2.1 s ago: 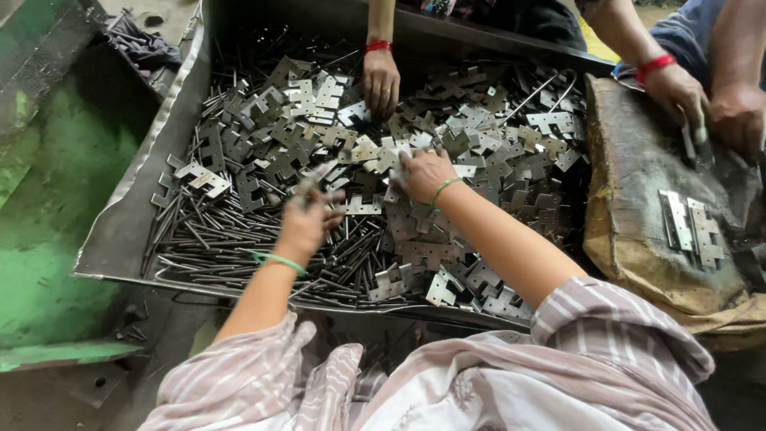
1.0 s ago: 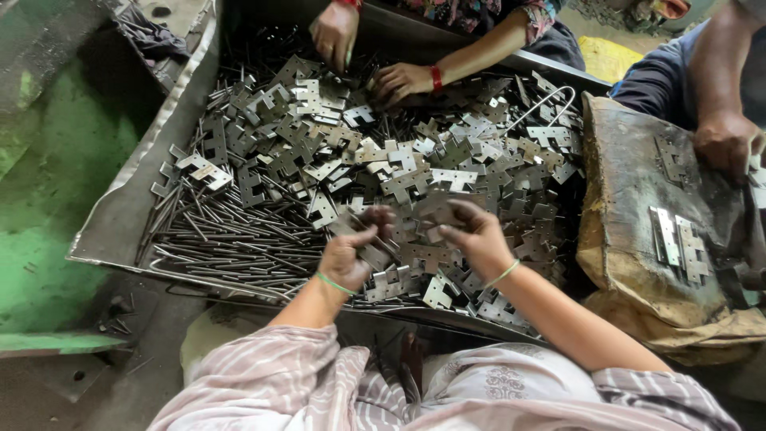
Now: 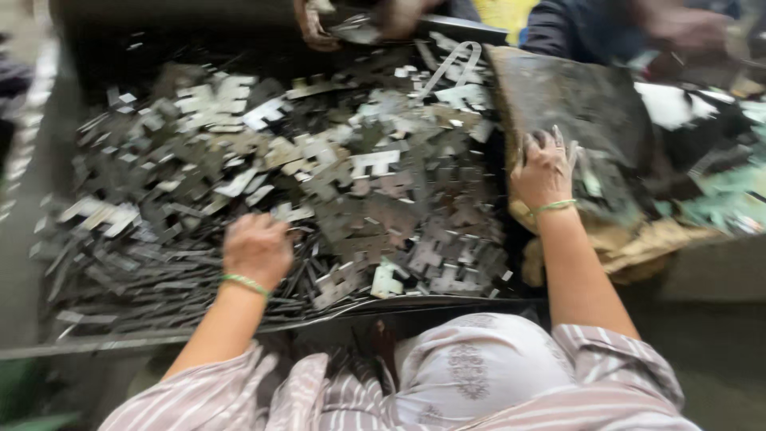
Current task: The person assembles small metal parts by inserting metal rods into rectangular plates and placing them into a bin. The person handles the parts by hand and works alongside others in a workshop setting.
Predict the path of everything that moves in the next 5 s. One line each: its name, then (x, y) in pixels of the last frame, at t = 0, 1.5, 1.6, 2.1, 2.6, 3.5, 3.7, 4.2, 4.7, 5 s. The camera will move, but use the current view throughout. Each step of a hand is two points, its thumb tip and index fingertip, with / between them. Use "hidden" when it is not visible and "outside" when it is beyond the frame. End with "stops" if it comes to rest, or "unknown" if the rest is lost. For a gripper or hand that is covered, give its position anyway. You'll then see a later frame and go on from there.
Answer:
notched steel hinge plate: (545, 150) (604, 189) (604, 189) (604, 189) hidden hidden hidden hidden hidden hidden
steel hinge plate with pin: (553, 146) (583, 182) (583, 182) (583, 182) hidden hidden hidden hidden hidden hidden
notched steel hinge plate: hidden (437, 202) (434, 215) (384, 242) (368, 215) (606, 188) stops
steel hinge plate with pin: hidden (300, 252) (306, 255) (313, 271) (354, 221) (588, 182) stops
left hand: (287, 236)/(282, 231) (284, 256)/(284, 252) (290, 258)/(290, 254) (306, 252)/(317, 244) (348, 268)/(353, 240) (78, 290)/(36, 293) (83, 293)/(48, 290) (91, 289)/(66, 288) (97, 294)/(80, 293) (116, 284)/(96, 280)
right hand: (519, 162)/(521, 141) (449, 196)/(449, 179) (448, 205)/(445, 190) (385, 251)/(379, 247) (397, 229)/(385, 186) (360, 195)/(328, 166) (307, 217)/(264, 206) (300, 200)/(273, 190) (305, 215)/(293, 203) (312, 219)/(305, 199)

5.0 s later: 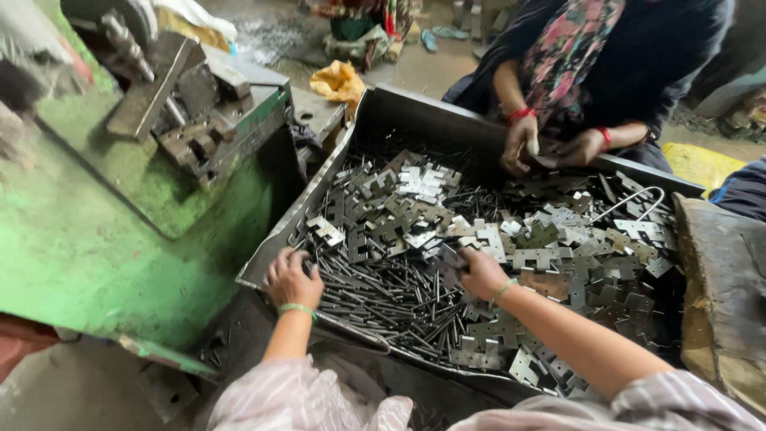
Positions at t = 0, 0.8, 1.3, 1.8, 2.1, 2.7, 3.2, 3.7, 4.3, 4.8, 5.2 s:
notched steel hinge plate: (449, 261) (502, 303) (572, 311) (598, 294) (508, 312) (621, 307) outside outside outside outside hidden
steel hinge plate with pin: hidden hidden (453, 305) (459, 308) (503, 307) (618, 298) outside outside outside outside hidden
notched steel hinge plate: hidden hidden hidden hidden hidden hidden hidden hidden (481, 234) (581, 261) (511, 268)
left hand: (322, 266)/(313, 258) (420, 273)/(426, 281) (432, 315)/(434, 302) (458, 288)/(464, 289) (476, 286)/(506, 301) (431, 277)/(433, 267) (435, 286)/(441, 258) (442, 279)/(450, 272) (431, 311)/(434, 303) (441, 317)/(443, 304) (451, 285)/(458, 278)
right hand: (462, 275)/(460, 258) (504, 309)/(494, 292) (565, 320)/(550, 312) (577, 309)/(592, 272) (501, 335)/(502, 290) (622, 321)/(613, 300) outside (553, 266)/(547, 251) (489, 252)/(482, 240) (579, 254)/(571, 249) (507, 291)/(506, 251)

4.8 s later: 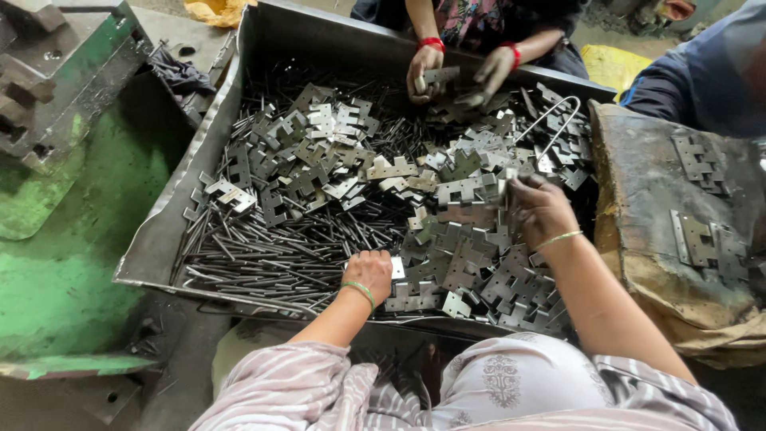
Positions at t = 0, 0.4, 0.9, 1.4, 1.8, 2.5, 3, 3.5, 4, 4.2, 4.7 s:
bent wire rake tool: (249, 312) (249, 312) (257, 308) (264, 304) (268, 302) (294, 288) (328, 242) (181, 206) (188, 205) (187, 206) (183, 197)
notched steel hinge plate: (507, 198) (436, 217) (502, 209) (691, 229) (693, 235) (698, 252) (698, 252) hidden hidden hidden hidden
steel hinge plate with pin: (385, 268) (379, 257) (492, 201) (686, 225) (686, 232) (688, 251) (688, 251) hidden hidden hidden hidden
bunch of steel hinge plates: hidden hidden hidden hidden hidden hidden hidden (397, 177) (393, 168) (400, 167) (426, 168)
left hand: (382, 273)/(382, 259) (383, 242)/(390, 233) (394, 277)/(396, 246) (176, 262)/(162, 266) (228, 295)/(233, 287) (325, 294)/(318, 292) (344, 249)/(345, 246) (207, 241)/(188, 217) (211, 240)/(196, 218) (209, 240)/(197, 220) (206, 233)/(197, 216)
right hand: (506, 189)/(500, 184) (439, 238)/(436, 196) (513, 222)/(504, 198) (670, 216)/(675, 200) (544, 220)/(536, 197) (396, 337)/(365, 279) (378, 309)/(361, 239) (401, 215)/(404, 153) (411, 182)/(403, 158) (406, 183)/(408, 161) (418, 176)/(420, 156)

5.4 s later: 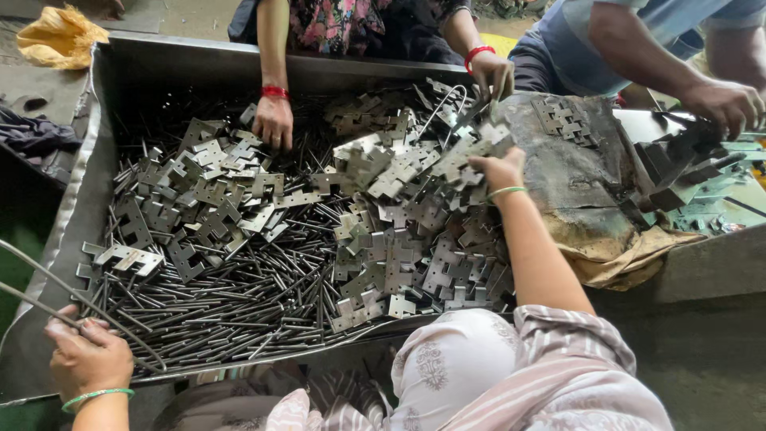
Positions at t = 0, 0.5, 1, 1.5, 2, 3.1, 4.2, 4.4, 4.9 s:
bunch of steel hinge plates: (473, 156) (457, 175) (451, 169) (451, 169) (451, 169) hidden hidden hidden hidden
dark steel hinge plates: hidden hidden (355, 232) (355, 232) (383, 219) (477, 188) hidden hidden hidden
brownish steel hinge plates: hidden hidden hidden hidden hidden hidden (359, 251) (366, 253) (476, 173)
right hand: (468, 159)/(481, 155) (471, 178)/(495, 162) (352, 252)/(342, 209) (376, 263)/(356, 221) (406, 253)/(368, 237) (474, 194)/(494, 161) (380, 254)/(348, 226) (376, 255)/(355, 231) (480, 157)/(489, 148)

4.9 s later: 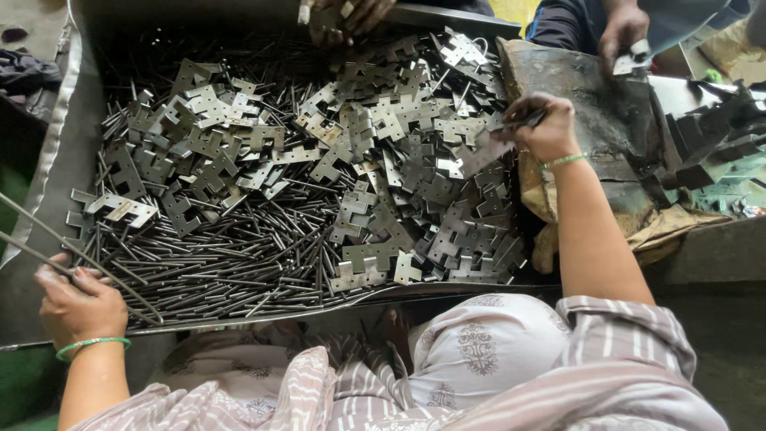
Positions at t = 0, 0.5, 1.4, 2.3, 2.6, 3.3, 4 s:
bent wire rake tool: (60, 254) (59, 258) (51, 252) (36, 254) (38, 252) (48, 253) (38, 252)
handful of steel hinge plates: (369, 261) (369, 261) (369, 261) (352, 269) stops
right hand: (494, 129)/(505, 119) (386, 191)/(401, 160) (426, 161)/(422, 146) (376, 275)/(333, 221) (378, 269)/(346, 242) (376, 279)/(344, 261) (371, 273)/(350, 258)

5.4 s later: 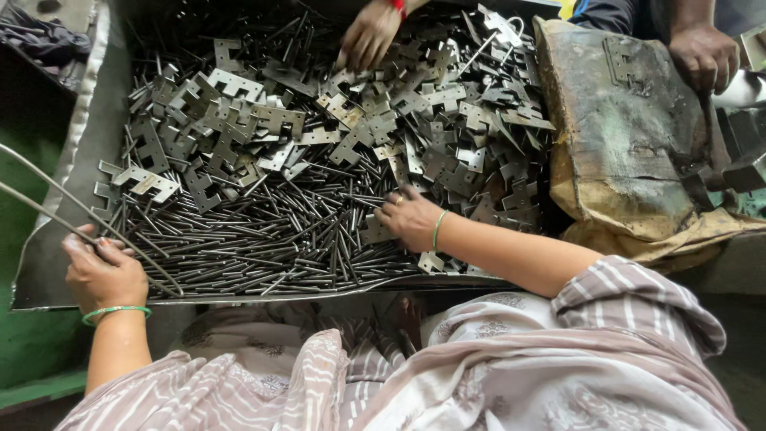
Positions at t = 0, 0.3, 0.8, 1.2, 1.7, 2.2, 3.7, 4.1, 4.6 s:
bent wire rake tool: (78, 221) (85, 222) (100, 213) (294, 180) (260, 152) (192, 183) (339, 217) (384, 161) (203, 166)
handful of steel hinge plates: (383, 225) (410, 214) (533, 131) hidden hidden hidden hidden hidden hidden
left hand: (103, 246)/(96, 236) (110, 245)/(101, 234) (128, 237)/(124, 228) (318, 209)/(314, 196) (118, 249)/(108, 227) (137, 249)/(128, 231) (123, 250)/(119, 234) (122, 248)/(120, 234) (126, 255)/(122, 237)
right hand: (400, 246)/(376, 209) (429, 212)/(412, 200) (529, 153)/(520, 117) (352, 253)/(338, 213) (307, 189)/(303, 150) (237, 234)/(225, 188) (410, 221)/(370, 186) (432, 205)/(412, 158) (227, 198)/(233, 166)

